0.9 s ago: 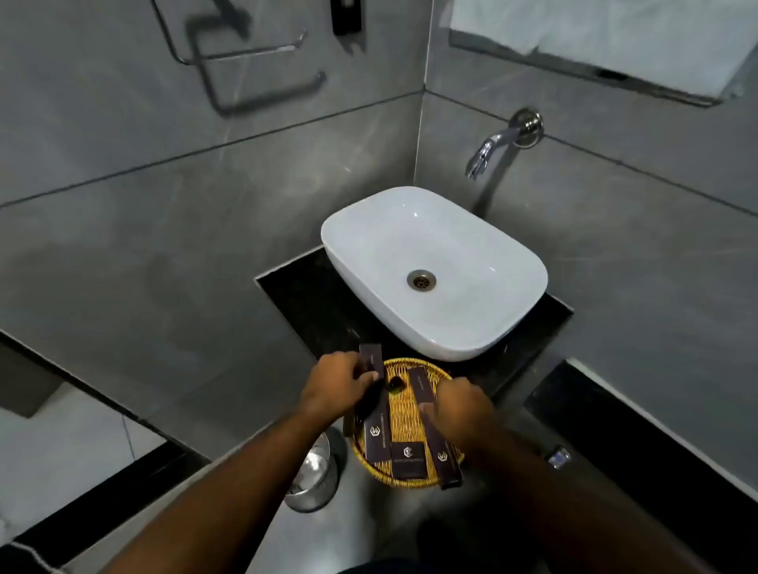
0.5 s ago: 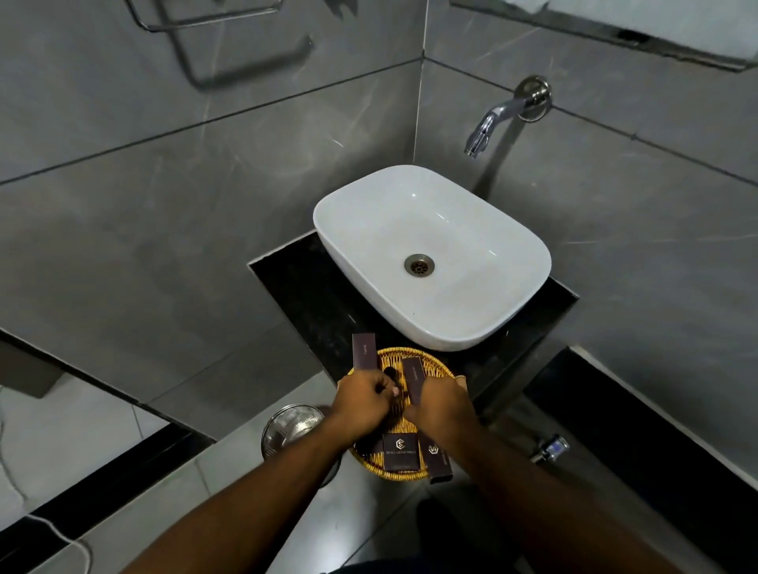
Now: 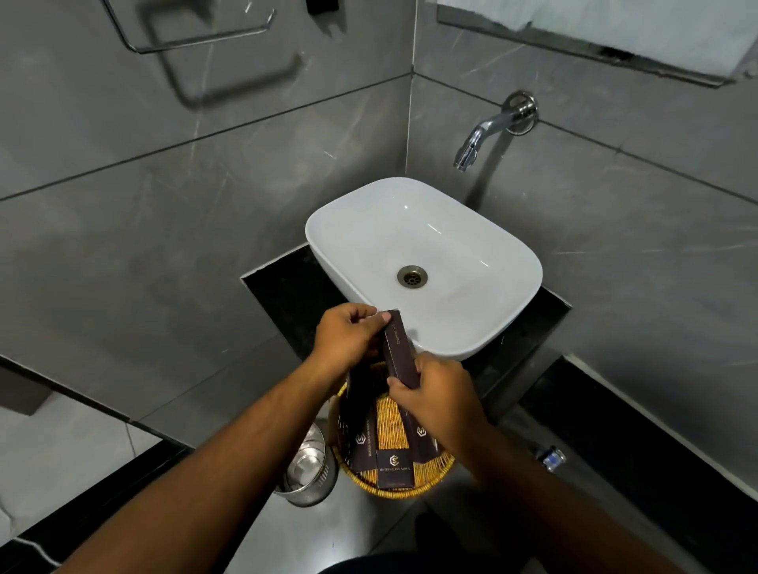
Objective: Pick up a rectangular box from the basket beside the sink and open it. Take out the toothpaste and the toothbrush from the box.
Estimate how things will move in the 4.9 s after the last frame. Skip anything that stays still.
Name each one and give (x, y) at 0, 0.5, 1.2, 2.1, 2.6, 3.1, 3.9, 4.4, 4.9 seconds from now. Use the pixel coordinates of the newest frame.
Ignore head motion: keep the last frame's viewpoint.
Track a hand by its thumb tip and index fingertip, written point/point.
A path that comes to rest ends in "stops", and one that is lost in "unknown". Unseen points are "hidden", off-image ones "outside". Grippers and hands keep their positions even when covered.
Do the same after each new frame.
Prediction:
long dark brown dental kit box: (410, 385) (398, 367) (396, 401) (353, 352) (335, 355) (364, 323) (345, 234) (282, 227) (348, 275)
small red and blue toothpaste tube: hidden hidden hidden hidden hidden hidden (397, 330) (390, 332) (438, 278)
white toothbrush: hidden hidden hidden hidden hidden hidden (397, 351) (397, 343) (493, 279)
left hand: (386, 316)/(384, 324) (361, 287)/(363, 307) (400, 347)/(405, 352) (353, 357)/(361, 357) (333, 360)/(344, 356) (308, 322)/(310, 323) (357, 242)/(352, 227) (303, 232)/(275, 215) (230, 236)/(335, 259)
right hand: (387, 377)/(405, 371) (379, 364)/(405, 355) (394, 292)/(396, 291) (427, 284)/(420, 282) (412, 310)/(405, 291) (436, 298)/(425, 293) (402, 309)/(383, 329) (381, 304)/(375, 311) (418, 254)/(438, 279)

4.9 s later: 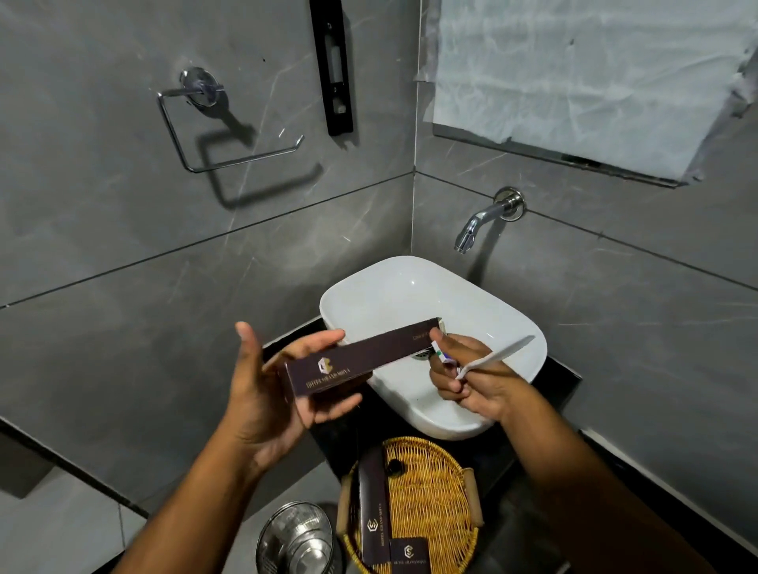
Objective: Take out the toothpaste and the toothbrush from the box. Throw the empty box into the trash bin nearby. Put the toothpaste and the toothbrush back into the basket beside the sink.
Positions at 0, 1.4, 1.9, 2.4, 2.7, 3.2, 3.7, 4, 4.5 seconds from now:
long dark brown dental kit box: (364, 357) (269, 497) (288, 517) (301, 551) stops
small red and blue toothpaste tube: (444, 355) hidden hidden (407, 455) (408, 451) (447, 426) (447, 443) (447, 447) (450, 481)
white toothbrush: (495, 356) (418, 500) (413, 495) (408, 490) (415, 503) (443, 511) (428, 512) stops
left hand: (266, 326)/(351, 340) (277, 512)/(274, 504) (295, 531)/(290, 526) (237, 524)/(241, 519) (413, 497)/(417, 483) (444, 505)/(442, 511) (430, 500)/(427, 501) (422, 501)/(422, 505) (440, 492)/(443, 498)
right hand: (425, 332)/(444, 356) (394, 447)/(403, 443) unknown

